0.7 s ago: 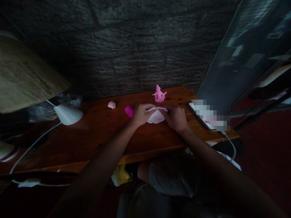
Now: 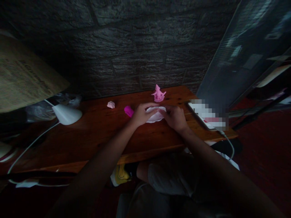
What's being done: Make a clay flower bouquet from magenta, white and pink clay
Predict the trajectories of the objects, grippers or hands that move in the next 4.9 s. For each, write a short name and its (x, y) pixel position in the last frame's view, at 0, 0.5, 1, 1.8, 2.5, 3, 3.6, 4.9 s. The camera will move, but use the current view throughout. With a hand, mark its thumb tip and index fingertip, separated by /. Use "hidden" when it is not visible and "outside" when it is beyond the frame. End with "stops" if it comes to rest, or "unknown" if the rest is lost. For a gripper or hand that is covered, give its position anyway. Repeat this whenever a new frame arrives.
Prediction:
white clay piece: (156, 114) (155, 114) (155, 116) (157, 115) (157, 111) (159, 111) stops
left hand: (158, 109)/(160, 106) (157, 109)/(159, 106) (155, 105)/(156, 104) (153, 111)/(158, 107) (155, 110)/(156, 111) (158, 106)/(156, 113) (158, 108)/(159, 108) (159, 107)/(159, 105)
right hand: (159, 110)/(160, 115) (159, 110)/(159, 115) (158, 110)/(158, 114) (157, 114)/(156, 111) (160, 111)/(157, 108) (161, 108)/(161, 112) (161, 109)/(158, 107) (164, 104)/(162, 104)

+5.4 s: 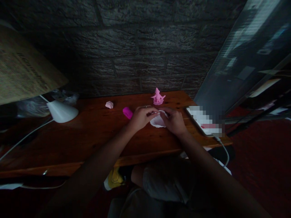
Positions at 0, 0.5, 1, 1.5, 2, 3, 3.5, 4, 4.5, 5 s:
white clay piece: (158, 120) (158, 121) (158, 117) (157, 117) (156, 117) (158, 117) (159, 118) (157, 114) stops
left hand: (159, 114)/(160, 114) (159, 115)/(158, 109) (156, 110)/(157, 109) (156, 111)/(159, 109) (156, 113)/(157, 115) (154, 116)/(156, 117) (154, 114)/(160, 110) (152, 111)/(157, 107) (148, 111)/(155, 94) (152, 110)/(155, 103)
right hand: (161, 113)/(156, 111) (158, 115)/(155, 112) (160, 112)/(159, 111) (159, 113)/(157, 111) (161, 113)/(158, 110) (161, 117)/(157, 113) (162, 115)/(157, 112) (159, 114)/(157, 110) (152, 117)/(154, 117) (155, 113)/(155, 118)

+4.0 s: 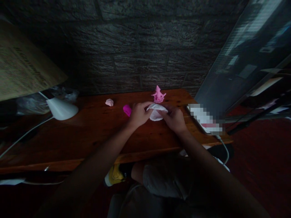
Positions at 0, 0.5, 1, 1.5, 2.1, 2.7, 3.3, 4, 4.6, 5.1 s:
left hand: (151, 109)/(156, 105) (147, 108)/(154, 91) (151, 107)/(154, 101) (154, 108)/(159, 103) (160, 104)/(162, 104) (159, 105)/(162, 105) (161, 107)/(164, 107) (154, 98)/(157, 101) (155, 106)/(157, 105) (156, 111)/(159, 109)
right hand: (158, 111)/(157, 108) (152, 114)/(154, 115) (154, 111)/(154, 115) (158, 111)/(157, 113) (159, 109)/(158, 106) (160, 108)/(159, 107) (156, 111)/(157, 109) (163, 107)/(162, 106) (167, 106)/(162, 104) (162, 110)/(157, 107)

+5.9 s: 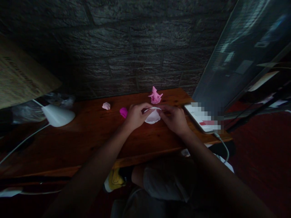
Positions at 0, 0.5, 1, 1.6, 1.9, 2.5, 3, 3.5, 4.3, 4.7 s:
left hand: (154, 110)/(154, 109) (151, 108)/(153, 106) (152, 117)/(155, 113) (153, 117)/(157, 113) (150, 113)/(156, 108) (153, 112)/(156, 108) (156, 115)/(158, 116) (156, 113)/(158, 111) (153, 112)/(157, 112) (153, 116)/(157, 115)
right hand: (159, 112)/(154, 108) (158, 109)/(157, 108) (153, 127)/(149, 120) (154, 126)/(154, 131) (158, 122)/(155, 123) (162, 112)/(159, 110) (161, 113)/(156, 112) (160, 114)/(157, 108) (156, 115)/(152, 110) (159, 113)/(152, 108)

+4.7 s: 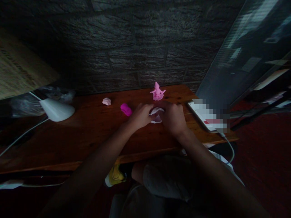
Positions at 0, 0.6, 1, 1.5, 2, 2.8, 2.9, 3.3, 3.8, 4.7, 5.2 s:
white clay piece: (157, 115) (157, 114) (157, 115) (160, 111) (156, 105) (158, 101) (159, 101) stops
left hand: (154, 112)/(158, 111) (151, 113)/(160, 113) (153, 112)/(160, 112) (160, 112)/(163, 103) (153, 98)/(154, 97) (155, 99)/(155, 93) (155, 98)/(156, 94) (155, 99)/(155, 93) (157, 101)/(159, 96) (162, 104)/(161, 92) (166, 108)/(161, 89)
right hand: (161, 110)/(154, 105) (164, 112)/(157, 110) (163, 111)/(157, 112) (166, 110)/(156, 102) (164, 108)/(165, 94) (158, 106)/(163, 93) (158, 106)/(162, 93) (159, 106)/(162, 92) (166, 103)/(168, 101) (168, 99)/(165, 102) (168, 98)/(167, 96)

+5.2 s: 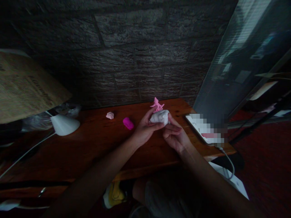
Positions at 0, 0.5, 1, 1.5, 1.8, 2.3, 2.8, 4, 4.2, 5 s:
left hand: (165, 124)/(160, 107) (161, 121)/(160, 109) (157, 116)/(158, 110) (159, 118)/(159, 110) (156, 117)/(156, 108) (155, 115)/(157, 110) (152, 111)/(157, 110) (154, 115)/(150, 104) (154, 115)/(150, 105) (159, 120)/(155, 112)
right hand: (166, 114)/(165, 112) (167, 114)/(168, 113) (161, 118)/(164, 115) (164, 117)/(164, 114) (162, 117)/(161, 115) (162, 116)/(163, 117) (166, 115)/(164, 113) (162, 117)/(158, 121) (162, 119)/(156, 123) (162, 125)/(163, 115)

